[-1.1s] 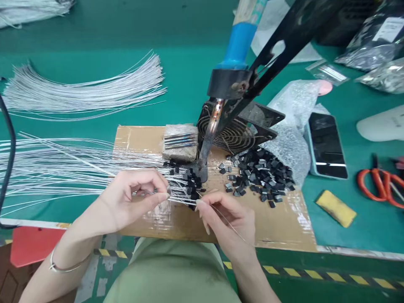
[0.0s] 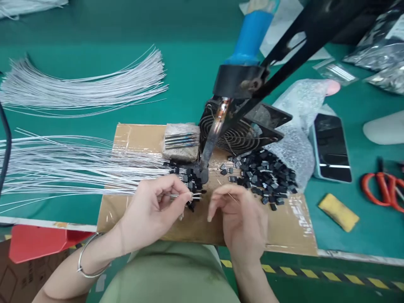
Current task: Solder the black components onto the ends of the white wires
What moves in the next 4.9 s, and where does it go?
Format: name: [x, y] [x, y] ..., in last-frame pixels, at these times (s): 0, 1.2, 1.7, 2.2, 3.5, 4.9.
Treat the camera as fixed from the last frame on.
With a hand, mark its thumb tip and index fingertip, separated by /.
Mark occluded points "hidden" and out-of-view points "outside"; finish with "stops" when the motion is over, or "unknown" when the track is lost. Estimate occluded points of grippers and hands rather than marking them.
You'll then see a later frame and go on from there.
thin silver solder wire: [234, 198] [237, 216] [239, 214] [239, 210] [237, 212] [251, 224]
left hand: [189, 194]/[186, 205] [191, 195]/[189, 205] [191, 196]/[190, 206] [194, 193]/[191, 202] [190, 195]/[190, 202] [188, 191]/[191, 194]
right hand: [241, 192]/[214, 196] [204, 199]/[200, 200] [207, 198]/[201, 202] [205, 194]/[197, 198] [202, 196]/[199, 199] [232, 191]/[233, 193]

